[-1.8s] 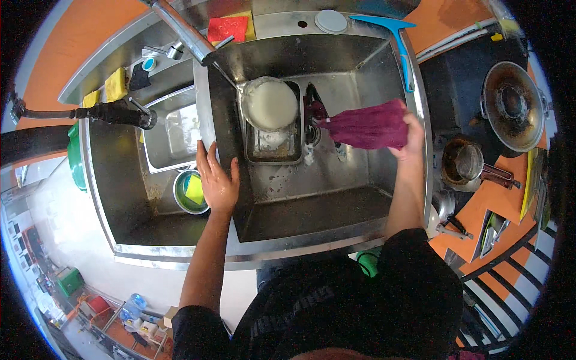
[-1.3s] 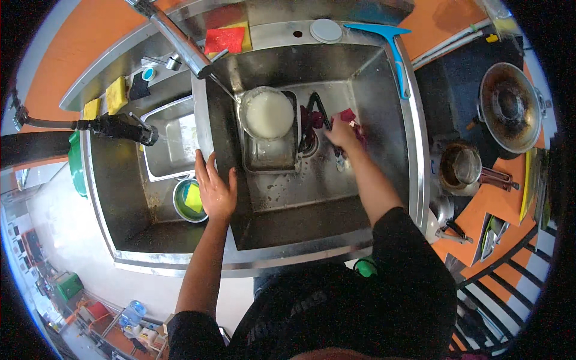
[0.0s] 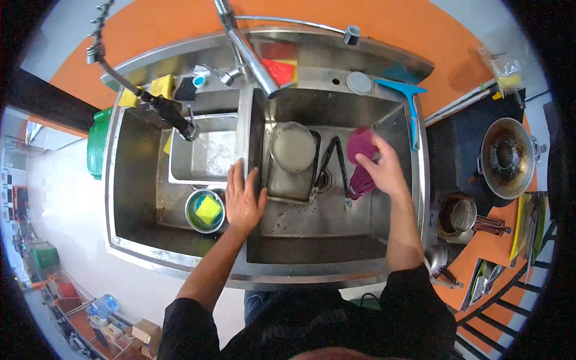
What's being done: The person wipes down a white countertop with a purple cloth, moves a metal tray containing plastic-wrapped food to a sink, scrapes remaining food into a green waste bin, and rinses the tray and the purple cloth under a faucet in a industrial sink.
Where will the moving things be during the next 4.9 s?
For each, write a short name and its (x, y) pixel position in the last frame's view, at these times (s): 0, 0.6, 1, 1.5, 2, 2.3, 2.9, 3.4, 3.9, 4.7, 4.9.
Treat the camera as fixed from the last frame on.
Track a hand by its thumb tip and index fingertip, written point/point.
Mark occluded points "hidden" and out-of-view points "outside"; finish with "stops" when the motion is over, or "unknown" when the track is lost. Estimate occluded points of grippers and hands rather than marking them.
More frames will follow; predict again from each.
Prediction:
purple cloth: (362, 160) (291, 117) (274, 113) (268, 114) (276, 108) (278, 117) (291, 115) (289, 112) (286, 117) stops
left hand: (260, 190)/(250, 170) (278, 120)/(282, 115) (276, 116)/(281, 112) (252, 107)/(265, 100) (272, 111)/(284, 114) (283, 116)/(285, 109) (280, 112)/(288, 109) (281, 114)/(295, 122) (273, 111)/(287, 113) stops
right hand: (357, 155)/(359, 146) (279, 97)/(284, 93) (265, 94)/(269, 92) (277, 101)/(279, 105) (265, 85)/(273, 86) (263, 104)/(267, 93) (282, 95)/(287, 94) (282, 92)/(290, 88) (276, 101)/(283, 97) (281, 89)/(292, 91) (289, 108)/(295, 96)

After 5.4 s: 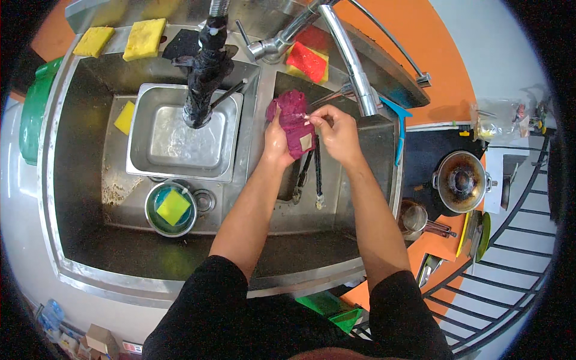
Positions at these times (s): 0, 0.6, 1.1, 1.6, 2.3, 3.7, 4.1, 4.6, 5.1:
purple cloth: (293, 122) (294, 117) (296, 123) (296, 109) (298, 122) (321, 122) (323, 112) (320, 124) (318, 105)
left hand: (277, 106)/(297, 105) (277, 103)/(298, 99) (277, 103)/(301, 102) (306, 113)/(309, 106) (289, 115)/(300, 111) (296, 106)/(301, 106) (309, 117)/(310, 109) (318, 104)/(312, 70) (289, 77)/(289, 68)
right hand: (311, 120)/(314, 109) (323, 86)/(311, 95) (300, 93)/(302, 101) (304, 101)/(310, 100) (306, 107)/(309, 98) (347, 96)/(345, 88) (365, 77)/(356, 86) (328, 109)/(331, 85) (342, 86)/(341, 90)

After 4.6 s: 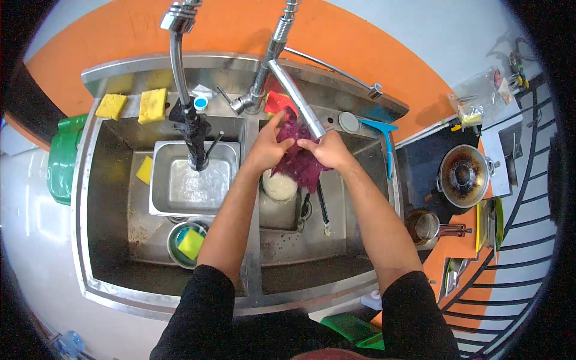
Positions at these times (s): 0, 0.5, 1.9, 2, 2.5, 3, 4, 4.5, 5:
purple cloth: (300, 157) (295, 141) (286, 130) (284, 126) (288, 153) (289, 147) (283, 133) (289, 137) (297, 148)
left hand: (294, 140)/(286, 114) (265, 124)/(264, 117) (287, 133)/(285, 118) (284, 130)/(281, 118) (274, 123)/(278, 115) (274, 130)/(287, 122) (261, 140)/(256, 136) (267, 142)/(268, 132) (272, 137)/(271, 139)
right hand: (303, 143)/(303, 123) (313, 121)/(314, 125) (301, 113)/(302, 106) (296, 119)/(297, 108) (284, 134)/(291, 122) (305, 129)/(297, 123) (330, 103)/(321, 103) (330, 110)/(325, 111) (341, 99)/(340, 107)

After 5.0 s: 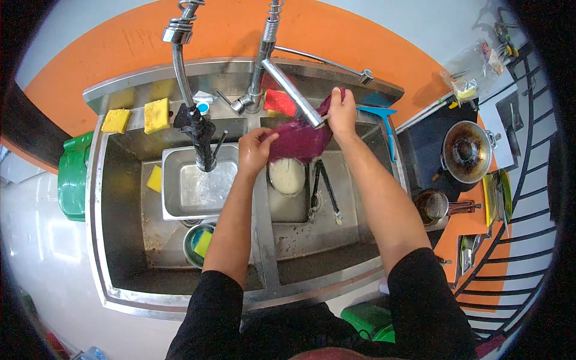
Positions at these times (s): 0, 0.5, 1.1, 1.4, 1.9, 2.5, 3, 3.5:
left hand: (275, 132)/(275, 134) (296, 147)/(290, 131) (287, 137)/(285, 125) (272, 128)/(282, 128) (297, 135)/(293, 127) (279, 131)/(290, 129) (287, 131)/(295, 129) (280, 135)/(293, 141)
right hand: (336, 89)/(336, 96) (320, 107)/(309, 109) (301, 137)/(305, 123) (307, 132)/(312, 129) (304, 118)/(301, 118) (293, 135)/(296, 127) (294, 131)/(295, 129) (294, 142)/(297, 141)

